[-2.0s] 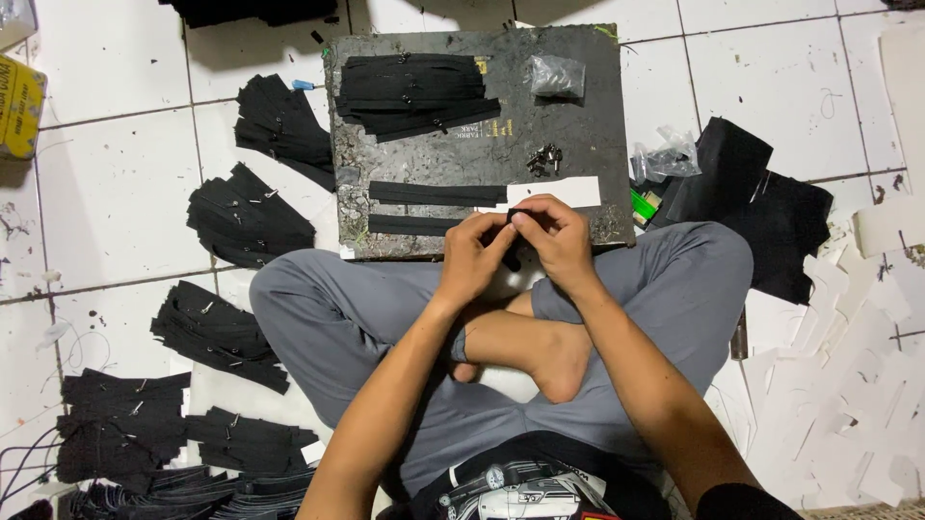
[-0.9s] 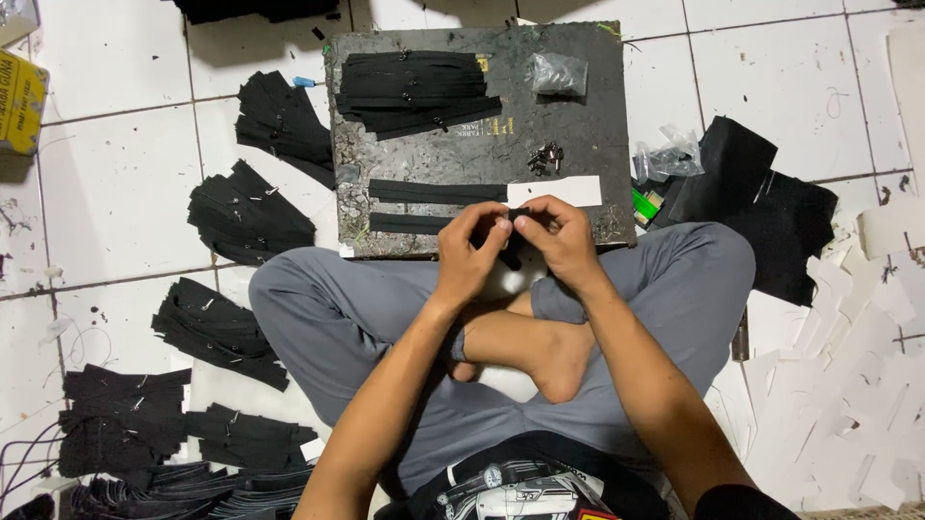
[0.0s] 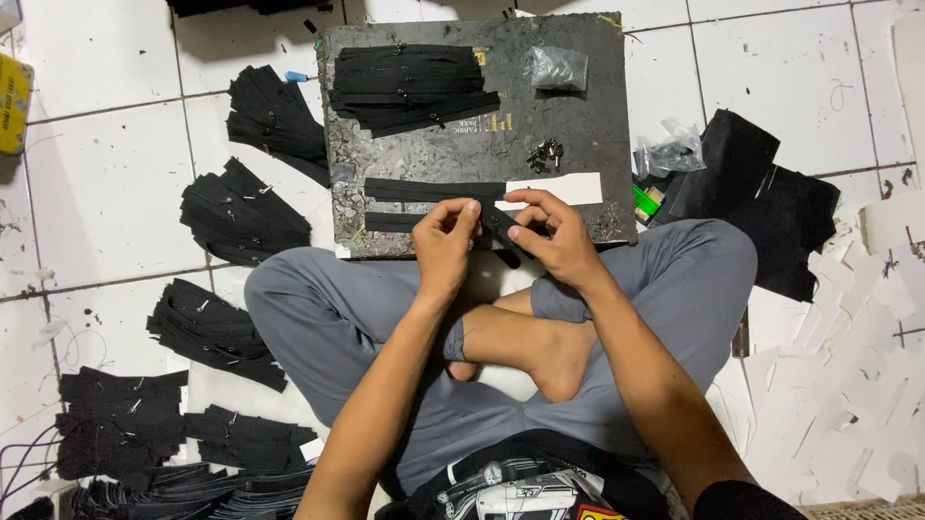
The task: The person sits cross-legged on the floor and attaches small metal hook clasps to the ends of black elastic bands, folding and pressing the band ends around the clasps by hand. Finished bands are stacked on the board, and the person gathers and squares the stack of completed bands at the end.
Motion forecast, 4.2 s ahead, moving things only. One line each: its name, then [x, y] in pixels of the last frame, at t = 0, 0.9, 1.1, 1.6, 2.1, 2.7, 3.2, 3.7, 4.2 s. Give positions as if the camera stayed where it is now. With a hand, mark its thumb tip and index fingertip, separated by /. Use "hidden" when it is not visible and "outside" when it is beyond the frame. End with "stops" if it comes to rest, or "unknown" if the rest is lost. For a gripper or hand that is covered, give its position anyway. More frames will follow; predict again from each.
black fabric band: [499, 227] [493, 217] [494, 217] [493, 216] [488, 217] [489, 218] [485, 214] [481, 194] [424, 142]
small metal clasp: [494, 224] [490, 219] [492, 219] [493, 219] [491, 220] [491, 220] [493, 219] [488, 197] [425, 147]
left hand: [475, 206]/[478, 204] [450, 196]/[454, 195] [459, 201]/[463, 198] [460, 201]/[464, 199] [442, 198]/[448, 202] [453, 197]/[456, 203] [433, 191]/[440, 195] [415, 189]/[418, 191] [343, 157]/[345, 161]
right hand: [512, 234]/[507, 200] [515, 229]/[506, 205] [511, 229]/[503, 206] [507, 227]/[504, 222] [509, 231]/[500, 223] [508, 235]/[501, 218] [523, 236]/[515, 206] [540, 200]/[551, 178] [496, 136]/[519, 112]

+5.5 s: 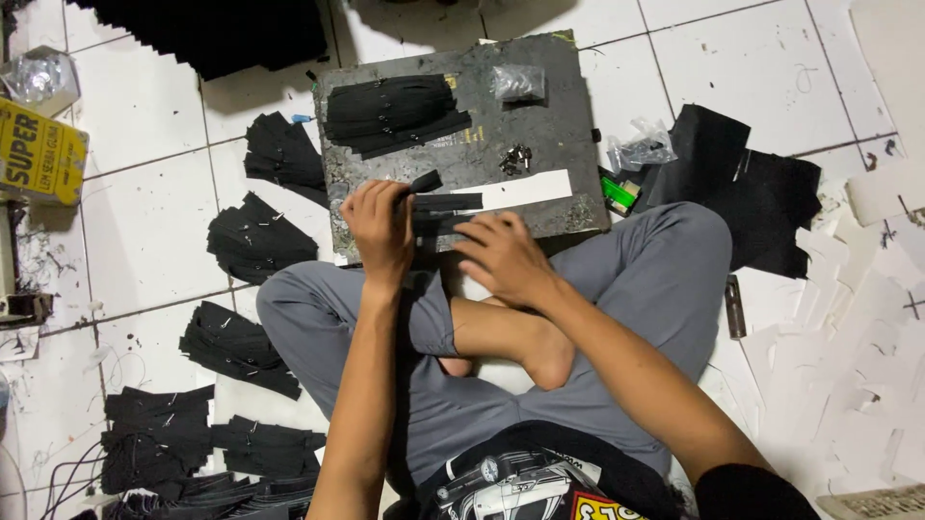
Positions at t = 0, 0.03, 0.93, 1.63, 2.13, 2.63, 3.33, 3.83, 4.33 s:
black fabric band: [412, 188] [413, 188] [497, 215] [499, 242] [499, 233] [501, 233] [494, 242] [484, 244] [475, 237]
left hand: [418, 192]/[411, 185] [416, 193]/[409, 185] [492, 224]/[482, 210] [486, 223]/[489, 223] [485, 223]/[489, 227] [489, 222]/[492, 224] [488, 226]/[488, 225] [488, 222]/[486, 227] [476, 217]/[480, 216]
right hand: [462, 257]/[460, 243] [457, 263]/[455, 245] [508, 208]/[509, 216] [498, 232]/[500, 223] [504, 220]/[499, 216] [507, 214]/[504, 211] [519, 190]/[518, 184] [512, 189]/[515, 187] [521, 207]/[527, 200]

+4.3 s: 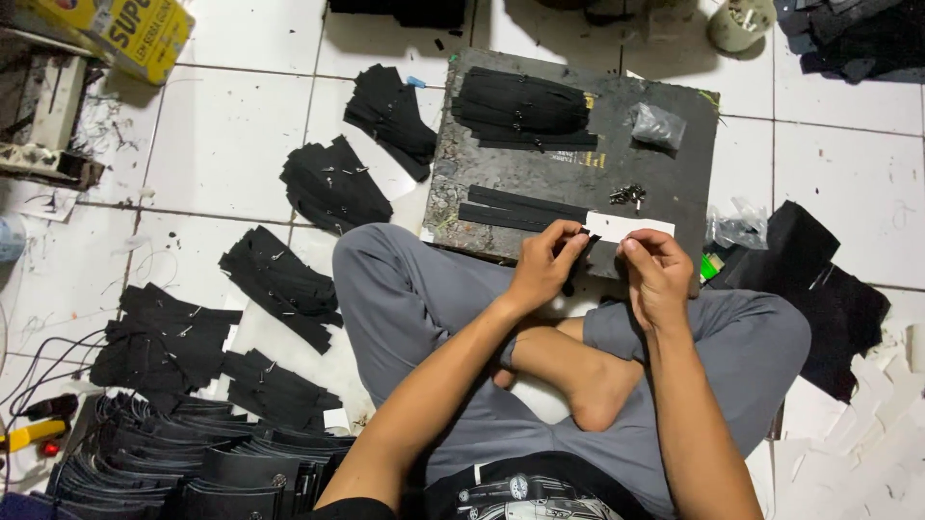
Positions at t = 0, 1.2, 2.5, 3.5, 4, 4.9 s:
black fabric band: [575, 257] [589, 267] stops
small metal clasp: [622, 248] [607, 252] stops
left hand: [585, 238]/[587, 238] [596, 250]/[596, 251] stops
right hand: [627, 242]/[634, 237] [614, 255]/[616, 244] [607, 258]/[609, 248] [605, 257]/[608, 248] [601, 257]/[603, 249] [611, 252]/[612, 242]

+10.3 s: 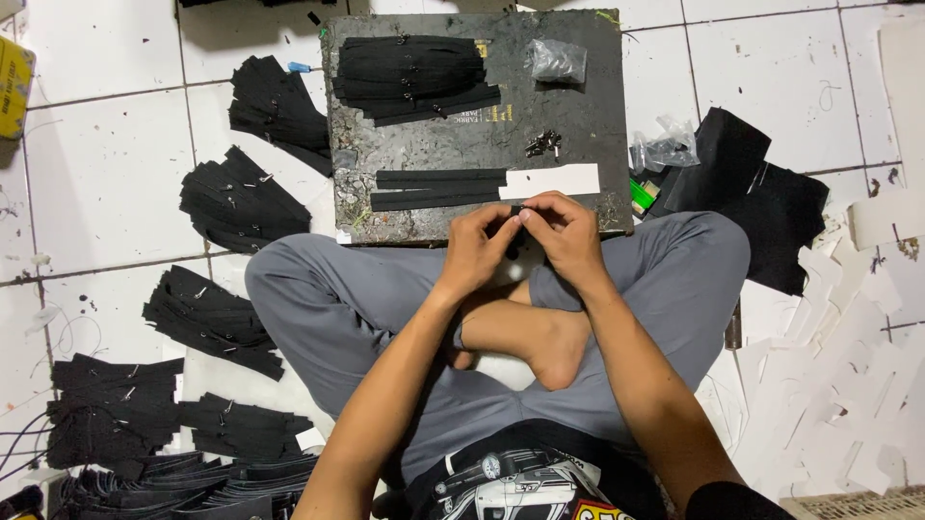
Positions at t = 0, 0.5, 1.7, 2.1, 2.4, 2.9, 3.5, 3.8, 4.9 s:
black fabric band: [516, 234] [514, 232] [515, 227] [516, 225] [513, 233] [507, 221] [501, 215] stops
left hand: [517, 219]/[520, 219] [516, 219]/[517, 219] [515, 216]/[517, 214] [513, 218]/[517, 215] [512, 215]/[512, 213] [484, 198]/[484, 195] [480, 198]/[480, 196] [478, 197]/[481, 199] [474, 195]/[471, 202]
right hand: [522, 215]/[523, 208] [518, 213]/[520, 208] [522, 208]/[522, 206] [519, 210]/[521, 209] [514, 223]/[519, 224] [523, 223]/[518, 196] [512, 219]/[507, 215] stops

